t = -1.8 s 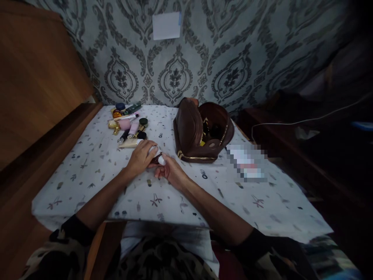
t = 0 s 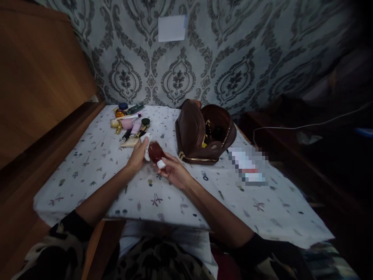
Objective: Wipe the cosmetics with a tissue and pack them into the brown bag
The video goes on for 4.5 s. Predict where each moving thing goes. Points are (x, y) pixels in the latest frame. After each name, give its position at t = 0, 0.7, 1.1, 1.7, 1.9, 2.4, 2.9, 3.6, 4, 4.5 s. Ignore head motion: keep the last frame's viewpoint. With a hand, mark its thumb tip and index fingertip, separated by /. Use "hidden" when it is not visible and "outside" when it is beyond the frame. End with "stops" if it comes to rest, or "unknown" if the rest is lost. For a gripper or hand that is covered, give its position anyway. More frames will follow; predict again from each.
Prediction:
white tissue: (146, 148) (143, 144) (157, 153) (152, 166) (151, 158) (163, 162) (204, 165) (203, 172) stops
dark red bottle with white cap: (156, 154) (155, 155) (161, 157) (160, 158) (160, 163) (195, 141) (227, 121) (220, 133) (222, 133) (218, 133)
left hand: (149, 136)/(152, 137) (150, 141)/(150, 142) (162, 154)/(165, 150) (162, 158)/(164, 155) (162, 156)/(164, 154) (170, 150)/(171, 156) (203, 168)/(212, 149) (191, 174)/(210, 150) (193, 173)/(210, 149) (190, 174)/(209, 150)
right hand: (160, 158)/(156, 153) (162, 155)/(164, 152) (159, 158)/(160, 153) (166, 151)/(166, 149) (166, 152)/(167, 151) (208, 131)/(208, 131) (235, 108)/(233, 107) (220, 128)/(222, 129) (221, 130)/(221, 132) (218, 132)/(218, 134)

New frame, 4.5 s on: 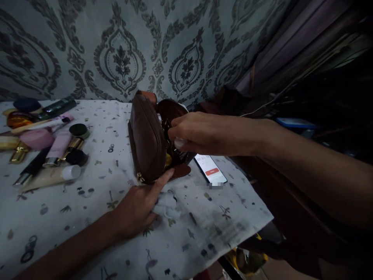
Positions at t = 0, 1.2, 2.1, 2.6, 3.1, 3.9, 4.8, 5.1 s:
right hand: (178, 147)/(179, 149) (173, 150)/(171, 147) (175, 149)/(174, 144) (164, 150)/(170, 152) (160, 158)/(157, 160) (162, 156)/(155, 157) (218, 161)/(201, 159) (213, 180)/(196, 177)

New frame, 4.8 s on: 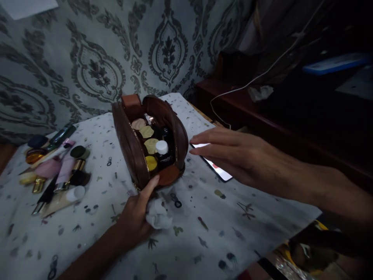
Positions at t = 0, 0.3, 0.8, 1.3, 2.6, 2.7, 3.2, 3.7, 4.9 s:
white tissue: hidden (159, 214) (116, 222) (10, 188) (26, 189) (24, 189) outside (5, 210) (81, 208)
right hand: (205, 156)/(185, 158) (200, 182)/(182, 181) (127, 243)/(126, 243) (71, 244)/(86, 233) (83, 227)/(75, 246) (81, 230)/(73, 249) outside/(69, 276) unknown

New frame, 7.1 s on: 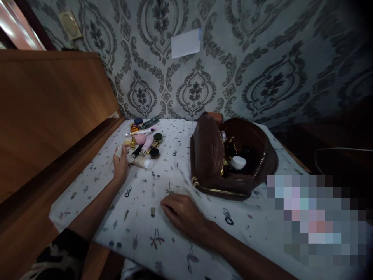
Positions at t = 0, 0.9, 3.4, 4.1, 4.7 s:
white tissue: (119, 152) (128, 151) hidden (152, 182) (153, 160)
dark green bottle: (150, 123) (150, 123) (166, 172) (163, 179) (166, 181)
left hand: (125, 145)/(129, 146) (134, 147)/(135, 149) unknown
right hand: (164, 207)/(161, 210) (164, 208)/(162, 211) (170, 192)/(173, 186) (179, 193)/(179, 181) (176, 201)/(173, 178)

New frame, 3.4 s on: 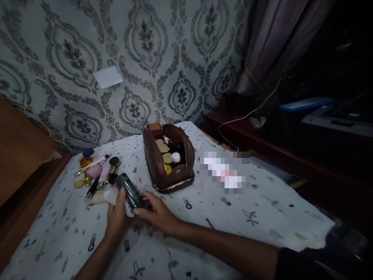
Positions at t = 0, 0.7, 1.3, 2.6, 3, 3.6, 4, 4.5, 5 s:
white tissue: hidden (111, 214) (109, 190) (77, 148) (84, 157) (103, 183) (128, 210) (131, 217) (132, 221)
dark green bottle: (131, 194) (133, 202) (133, 203) (135, 187) (135, 188) (134, 185) (131, 180) stops
peach jar with blue lid: (88, 153) (88, 153) (88, 153) (88, 153) (94, 159) (114, 179) (139, 199) (141, 205) (144, 204)
right hand: (132, 213)/(135, 205) (140, 208)/(138, 197) (141, 218)/(133, 196) (134, 207)/(133, 187) (132, 209)/(134, 187) (128, 207)/(134, 179) (130, 214)/(134, 184) (135, 219)/(135, 194) (137, 213)/(137, 197)

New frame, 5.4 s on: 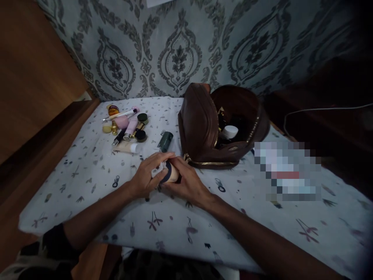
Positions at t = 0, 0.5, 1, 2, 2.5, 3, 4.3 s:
white tissue: (159, 170) (149, 162) (164, 179) (144, 156) (159, 174) (151, 161) (156, 168)
peach jar with blue lid: (170, 173) (168, 167) (172, 171) (170, 162) (168, 167) (168, 165) (174, 159)
left hand: (168, 171)/(177, 154) (158, 159)/(164, 148) (174, 183)/(178, 157) (152, 149)/(155, 155) (172, 181)/(174, 156) (166, 159)/(169, 154) (148, 148)/(166, 143)
right hand: (162, 181)/(162, 161) (161, 179)/(165, 161) (164, 179)/(163, 162) (164, 171)/(169, 157) (160, 179)/(166, 163) (164, 175)/(168, 155) (174, 164)/(175, 152)

